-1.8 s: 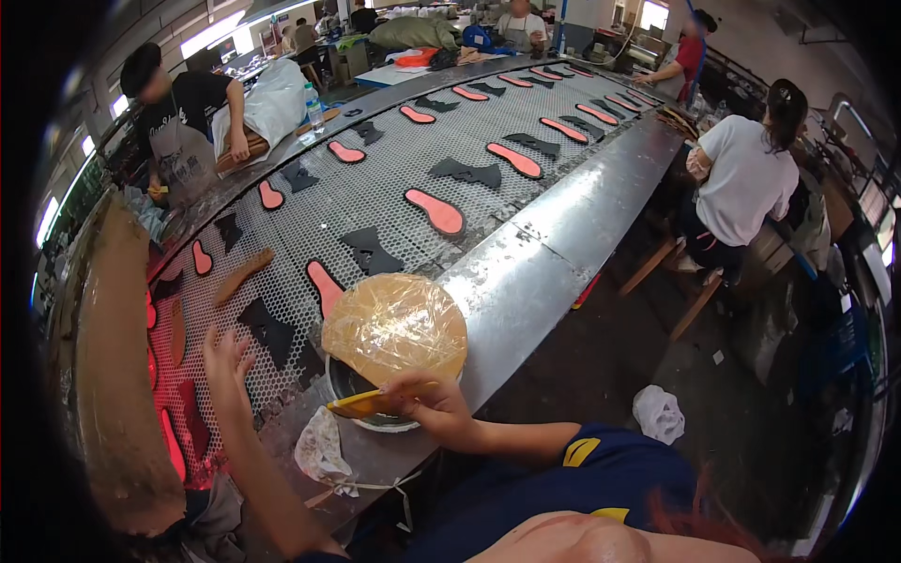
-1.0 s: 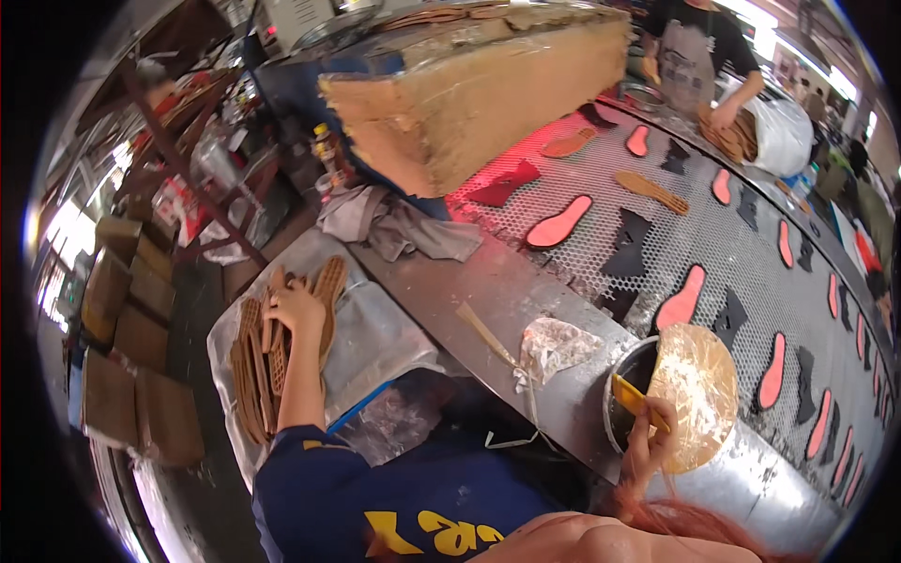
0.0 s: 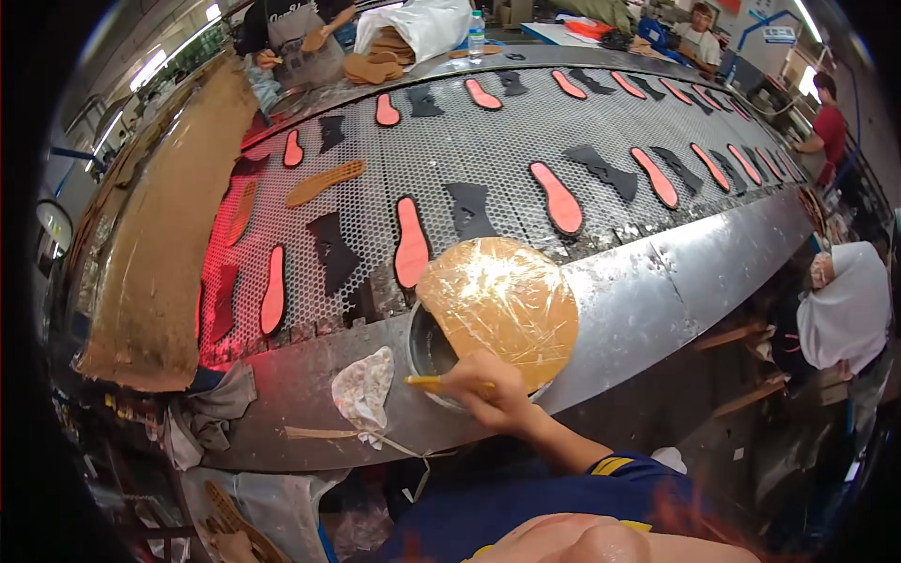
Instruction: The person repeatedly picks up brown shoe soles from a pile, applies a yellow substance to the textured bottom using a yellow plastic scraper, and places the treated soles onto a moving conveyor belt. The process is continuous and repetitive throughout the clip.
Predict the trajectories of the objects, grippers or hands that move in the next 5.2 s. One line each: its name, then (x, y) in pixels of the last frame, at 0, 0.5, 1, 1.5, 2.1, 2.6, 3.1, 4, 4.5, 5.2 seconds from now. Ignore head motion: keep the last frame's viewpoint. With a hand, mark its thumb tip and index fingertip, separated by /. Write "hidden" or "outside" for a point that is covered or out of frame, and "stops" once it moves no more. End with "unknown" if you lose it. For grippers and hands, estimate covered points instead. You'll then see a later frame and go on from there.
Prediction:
yellow plastic scraper brush: (439, 383) (443, 380) (462, 344) (466, 347) (481, 349) (482, 356) (482, 360) (502, 330) (446, 366) (438, 420)
brown rubber shoe sole: hidden hidden hidden (274, 382) (257, 395) (254, 392) (252, 391) (380, 399) (411, 406) (410, 409)
bunch of brown shoe soles: (242, 528) (247, 533) (228, 542) (241, 453) stops
left hand: (242, 502)/(212, 491) (241, 525)/(216, 519) (231, 517)/(215, 514) (244, 392)/(229, 391) (297, 399)/(259, 392) (311, 397)/(270, 389) (253, 420)/(241, 377) (341, 450)/(386, 400) (375, 460)/(425, 410) (365, 443)/(415, 396)
right hand: (455, 390)/(449, 381) (467, 384)/(456, 378) (489, 338)/(478, 329) (496, 348)/(488, 337) (502, 347)/(497, 337) (497, 355)/(489, 349) (484, 363)/(471, 358) (555, 339)/(533, 325) (457, 416)/(463, 377) (460, 443)/(457, 422)

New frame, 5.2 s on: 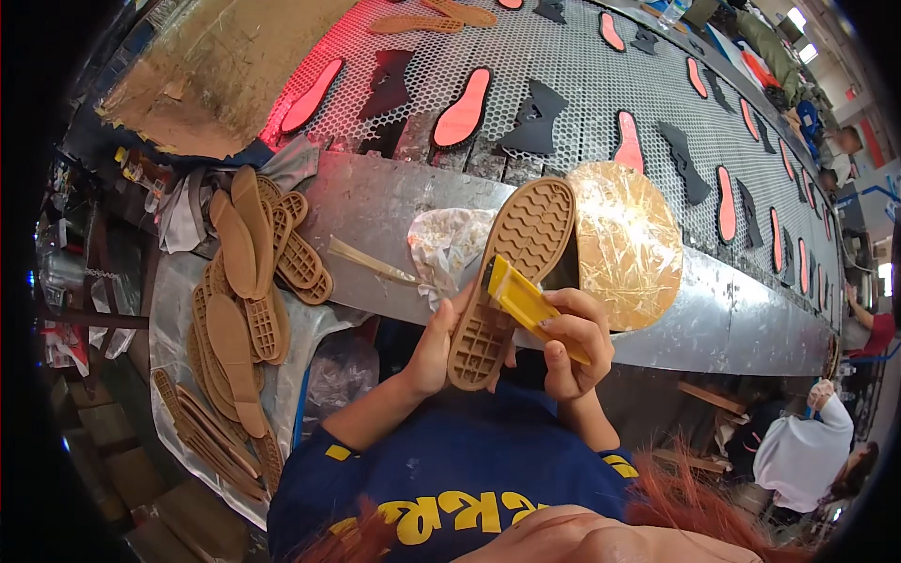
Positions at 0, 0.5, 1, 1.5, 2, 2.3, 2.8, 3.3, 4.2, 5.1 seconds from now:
yellow plastic scraper brush: (532, 305) (504, 362) (516, 366) (523, 335) (574, 278) (580, 295) (555, 315) (533, 325) (434, 394) (440, 423)
brown rubber shoe sole: (507, 281) (496, 265) (500, 289) (494, 297) (407, 286) (385, 302) (401, 328) (424, 346) (439, 351) (472, 361)
left hand: (438, 295)/(502, 272) (405, 260)/(495, 250) (407, 258)/(505, 259) (407, 258)/(499, 264) (445, 314)/(412, 233) (455, 315)/(408, 255) (478, 330)/(435, 275) (501, 346)/(484, 287) (517, 333)/(480, 277) (524, 369)/(541, 327)
right hand: (545, 340)/(548, 318) (517, 402)/(523, 374) (581, 379)/(557, 367) (600, 323)/(575, 317) (583, 281)/(581, 274) (600, 296)/(591, 292) (569, 377)/(576, 328) (535, 383)/(550, 342) (455, 496)/(466, 436) (478, 522)/(481, 467)

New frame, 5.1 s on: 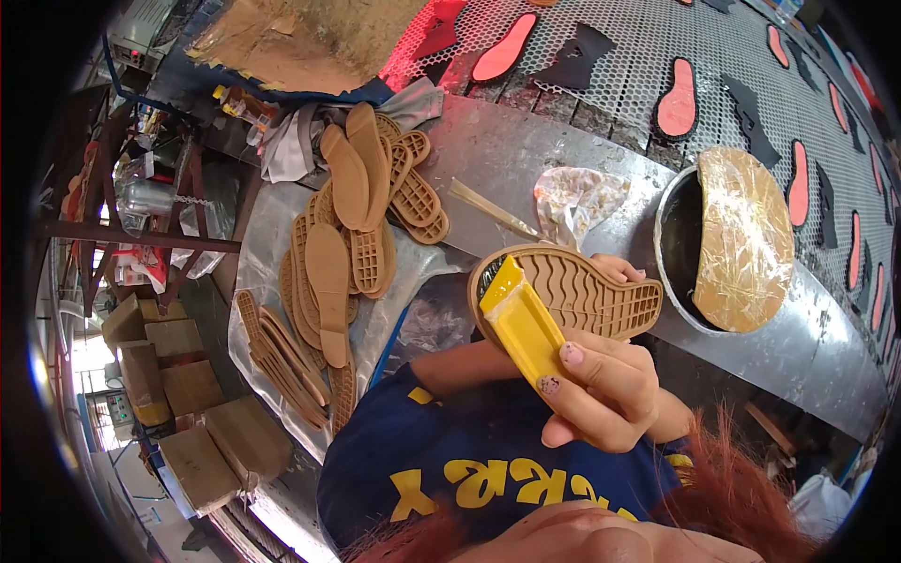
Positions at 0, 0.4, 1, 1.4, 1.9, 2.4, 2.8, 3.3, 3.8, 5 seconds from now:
yellow plastic scraper brush: (527, 327) (543, 344) (673, 236) (648, 225) (584, 292) (544, 343) (693, 249) (702, 251) (760, 271) (731, 260)
brown rubber shoe sole: (566, 296) (564, 295) (560, 233) (579, 255) (585, 257) (583, 250) (580, 263) (668, 261) (675, 261) (622, 252)
left hand: (612, 311)/(635, 280) (612, 305)/(635, 287) (534, 253)/(593, 223) (525, 252)/(599, 271) (530, 238)/(600, 276) (545, 228)/(613, 251) (536, 232)/(593, 231) (610, 261)/(613, 242) (622, 302)/(624, 289) (543, 301)/(581, 264)
right hand: (534, 440)/(553, 379) (572, 417)/(591, 394) (677, 265)/(696, 248) (656, 271)/(670, 246) (610, 327)/(613, 304) (593, 362)/(581, 351) (714, 274)/(724, 265) (710, 278)/(719, 270) (764, 298)/(774, 297) (737, 278)/(745, 274)

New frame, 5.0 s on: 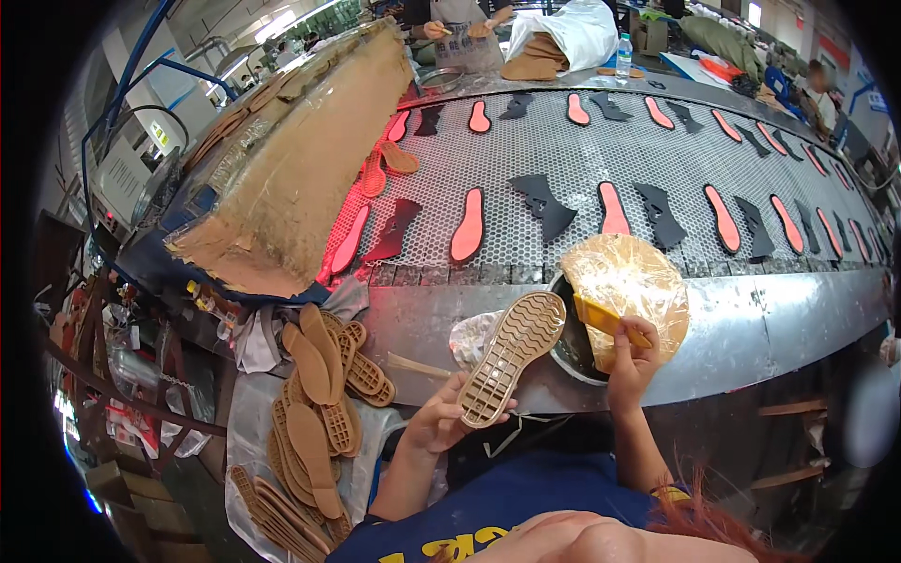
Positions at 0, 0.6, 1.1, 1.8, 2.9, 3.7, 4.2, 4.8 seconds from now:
yellow plastic scraper brush: (607, 320) (602, 322) (591, 332) (581, 344) (645, 327) (637, 331) (631, 333) (612, 334)
brown rubber shoe sole: (510, 358) (519, 353) (526, 360) (527, 362) (503, 346) (506, 349) (534, 366) (543, 373)
left hand: (462, 410)/(486, 377) (479, 420)/(493, 351) (509, 449)/(513, 351) (499, 452)/(511, 352) (426, 417)/(477, 336) (420, 422)/(475, 335) (478, 445)/(514, 355) (508, 468)/(533, 368)
right hand: (620, 329)/(624, 322) (614, 333)/(620, 323) (601, 346)/(606, 340) (592, 354)/(595, 349) (661, 342)/(668, 334) unknown

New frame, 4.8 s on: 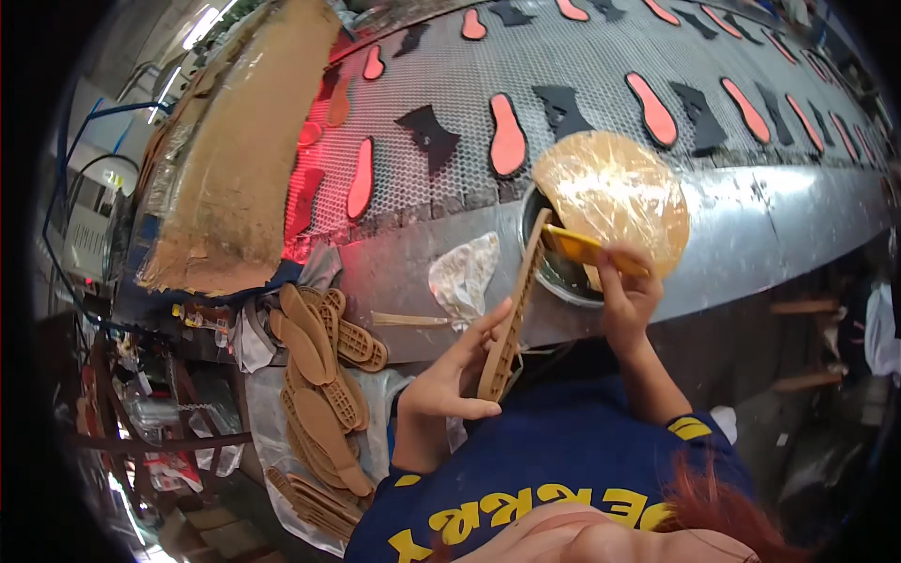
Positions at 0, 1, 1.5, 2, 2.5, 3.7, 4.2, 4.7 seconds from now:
yellow plastic scraper brush: (586, 249) (609, 254) (594, 254) (587, 260) (612, 256) (602, 252) (602, 252) (608, 240)
brown rubber shoe sole: (515, 307) (539, 298) (517, 287) (511, 293) (516, 267) (522, 281) (520, 281) (512, 282)
left hand: (498, 417)/(505, 303) (520, 411)/(537, 308) (482, 394)/(500, 298) (493, 381)/(494, 306) (481, 348)/(481, 300) (480, 343)/(488, 293) (462, 335)/(480, 286) (451, 321)/(479, 280)
right hand: (602, 260)/(607, 248) (618, 261)/(624, 250) (605, 265)/(611, 255) (599, 276)/(605, 264) (622, 274)/(626, 267) (605, 268)/(612, 258) (615, 270)/(618, 264) (620, 268)/(622, 261)

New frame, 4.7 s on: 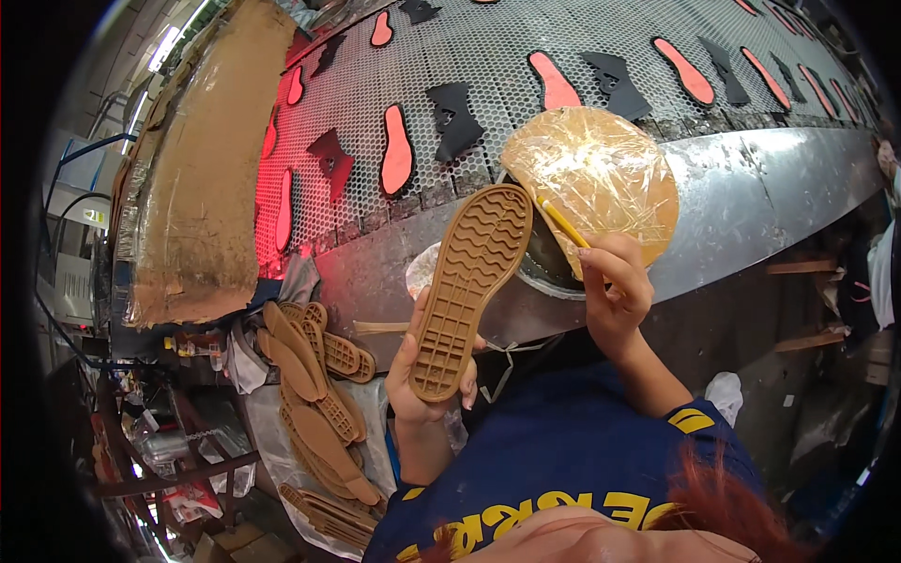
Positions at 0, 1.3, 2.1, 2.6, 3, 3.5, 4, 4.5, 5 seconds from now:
yellow plastic scraper brush: (567, 229) (618, 229) (613, 217) (626, 218) (627, 224) (628, 226) (622, 214) (641, 164) (632, 162)
brown rubber shoe sole: (469, 289) (513, 263) (495, 270) (486, 262) (494, 270) (495, 270) (419, 197) (174, 52) (175, 37)
left hand: (409, 340)/(435, 291) (482, 358)/(501, 325) (439, 309)/(473, 261) (430, 304)/(473, 265) (435, 310)/(474, 267) (435, 311)/(475, 269) (367, 233)/(410, 190) (155, 61)/(177, 56) (181, 41)/(179, 42)
right hand: (585, 258)/(585, 251) (635, 242)/(642, 228) (637, 223)/(635, 210) (650, 228)/(650, 215) (648, 230)/(648, 218) (652, 231)/(652, 218) (651, 218)/(649, 205) (668, 173)/(663, 159) (665, 176)/(664, 163)

